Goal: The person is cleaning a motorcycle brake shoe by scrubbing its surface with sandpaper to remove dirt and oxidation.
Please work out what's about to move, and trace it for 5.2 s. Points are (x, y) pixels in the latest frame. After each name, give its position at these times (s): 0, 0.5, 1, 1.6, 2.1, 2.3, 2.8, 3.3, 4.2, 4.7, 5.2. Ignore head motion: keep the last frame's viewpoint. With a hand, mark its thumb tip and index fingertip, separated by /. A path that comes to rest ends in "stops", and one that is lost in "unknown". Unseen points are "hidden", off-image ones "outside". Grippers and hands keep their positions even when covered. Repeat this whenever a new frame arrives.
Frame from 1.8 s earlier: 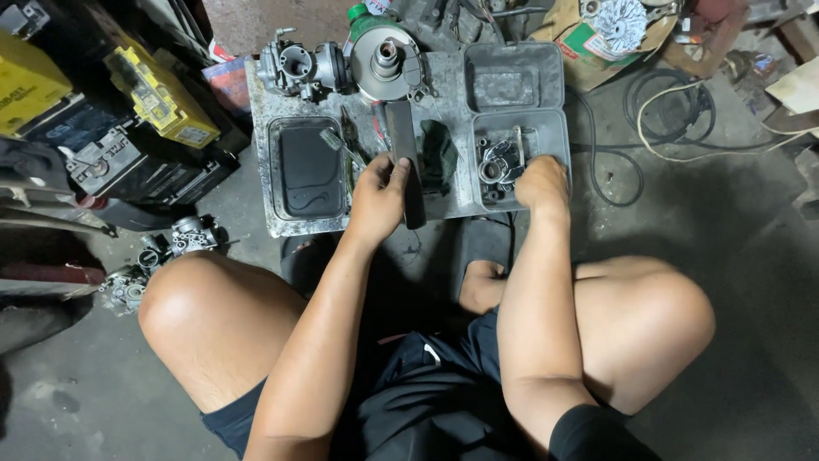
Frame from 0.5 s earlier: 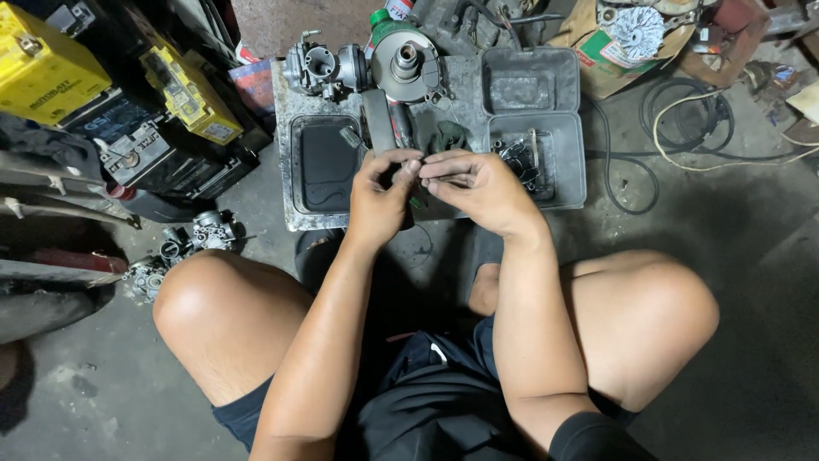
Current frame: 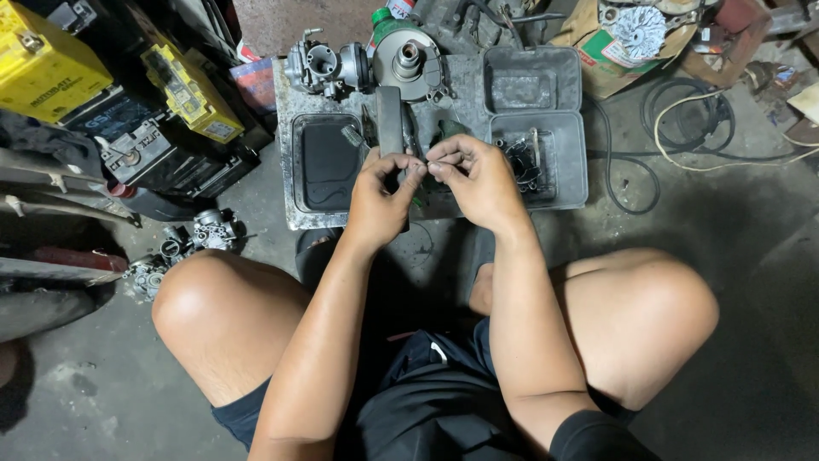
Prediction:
flat dark grey abrasive block: (393, 149) (411, 148) (475, 112) (415, 150) (433, 139) (443, 138) (439, 142) (418, 156) (419, 158) (417, 147) (417, 152)
small thin metal needle: (424, 164) (430, 185) (421, 169) (387, 151) (400, 153) (411, 158) (415, 163) (386, 154) (382, 155) (394, 156) (392, 157)
left hand: (422, 167)/(420, 169) (436, 190)/(436, 187) (417, 172)/(418, 164) (385, 153)/(381, 148) (391, 155)/(392, 147) (409, 166)/(410, 158) (411, 170)/(411, 163) (388, 158)/(389, 152) (379, 155)/(385, 152) (392, 158)/(395, 155) (389, 158)/(394, 156)
right hand: (431, 168)/(429, 157) (427, 155)/(426, 154) (486, 119)/(482, 115) (415, 155)/(423, 155) (407, 150)/(418, 147) (419, 149)/(423, 150) (414, 154)/(417, 148) (411, 159)/(423, 152) (412, 163)/(424, 153) (413, 151)/(427, 148) (414, 158)/(423, 157)

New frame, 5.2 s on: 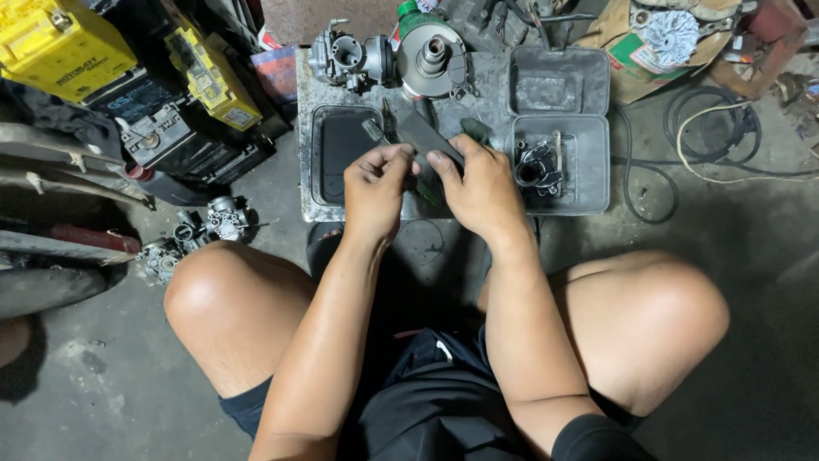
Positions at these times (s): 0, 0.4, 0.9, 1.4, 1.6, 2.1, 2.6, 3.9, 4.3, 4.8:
small thin metal needle: (412, 151) (421, 154) (412, 152) (423, 156) (414, 153) (415, 151) (418, 152) stops
left hand: (410, 152)/(415, 151) (416, 157)/(423, 158) (409, 154)/(416, 153) (418, 158)/(422, 159) (412, 154)/(416, 154) (411, 151)/(418, 152) (412, 153)/(418, 154) (422, 159)/(424, 173) (415, 154)/(421, 165) (413, 154)/(418, 165)
right hand: (435, 154)/(444, 153) (434, 149)/(450, 146) (440, 160)/(449, 152) (441, 153)/(453, 147) (444, 159)/(455, 151) (440, 154)/(451, 149) (441, 149)/(454, 148) (452, 146)/(467, 149) (451, 147)/(465, 149) (447, 152)/(459, 154)

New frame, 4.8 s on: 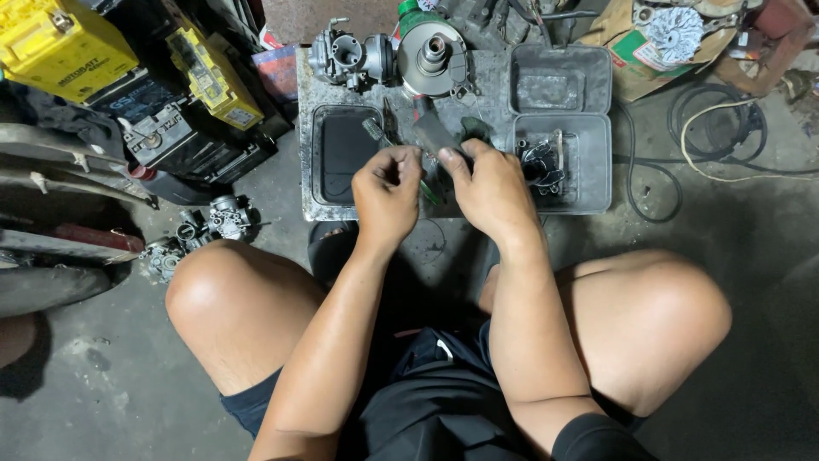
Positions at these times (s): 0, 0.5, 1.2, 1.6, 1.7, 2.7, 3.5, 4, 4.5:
flat dark grey abrasive block: (448, 149) (450, 146) (447, 147) (446, 149) (445, 149) (480, 135) (490, 135) stops
small thin metal needle: (424, 152) (428, 153) (421, 151) (418, 149) (422, 153) (443, 153) (438, 153) (447, 153) (448, 158)
left hand: (412, 154)/(418, 165) (418, 156)/(423, 165) (414, 154)/(419, 160) (409, 153)/(418, 159) (412, 155)/(420, 165) (433, 161)/(436, 159) (432, 164)/(433, 154) (434, 163)/(435, 155) (438, 164)/(443, 165)
right hand: (447, 152)/(459, 154) (448, 148)/(461, 150) (445, 149)/(459, 151) (446, 152)/(458, 151) (444, 152)/(456, 153) (454, 137)/(458, 151) (455, 147)/(458, 139) (468, 139)/(457, 142) (459, 143)/(458, 142)

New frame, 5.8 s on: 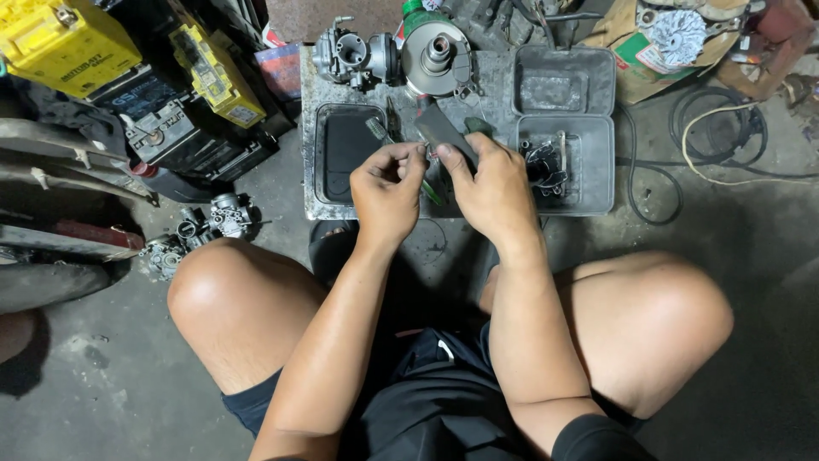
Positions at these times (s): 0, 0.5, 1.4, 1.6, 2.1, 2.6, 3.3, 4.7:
flat dark grey abrasive block: (453, 143) (451, 146) (457, 142) (454, 146) (464, 139) (473, 133) (456, 150) (458, 154)
small thin metal needle: (427, 150) (424, 150) (435, 157) (431, 155) (444, 167) (443, 174) (426, 175) (419, 179)
left hand: (423, 151)/(423, 152) (418, 151)/(420, 157) (430, 160)/(435, 163) (428, 157)/(432, 157) (445, 166)/(448, 160) (447, 169)/(451, 162) (438, 165)/(438, 162) (433, 159)/(436, 154)
right hand: (443, 145)/(461, 146) (439, 152)/(458, 150) (445, 143)/(463, 146) (445, 151)/(460, 152) (455, 139)/(470, 148) (469, 131)/(484, 139) (452, 152)/(469, 153) (456, 156)/(475, 159)

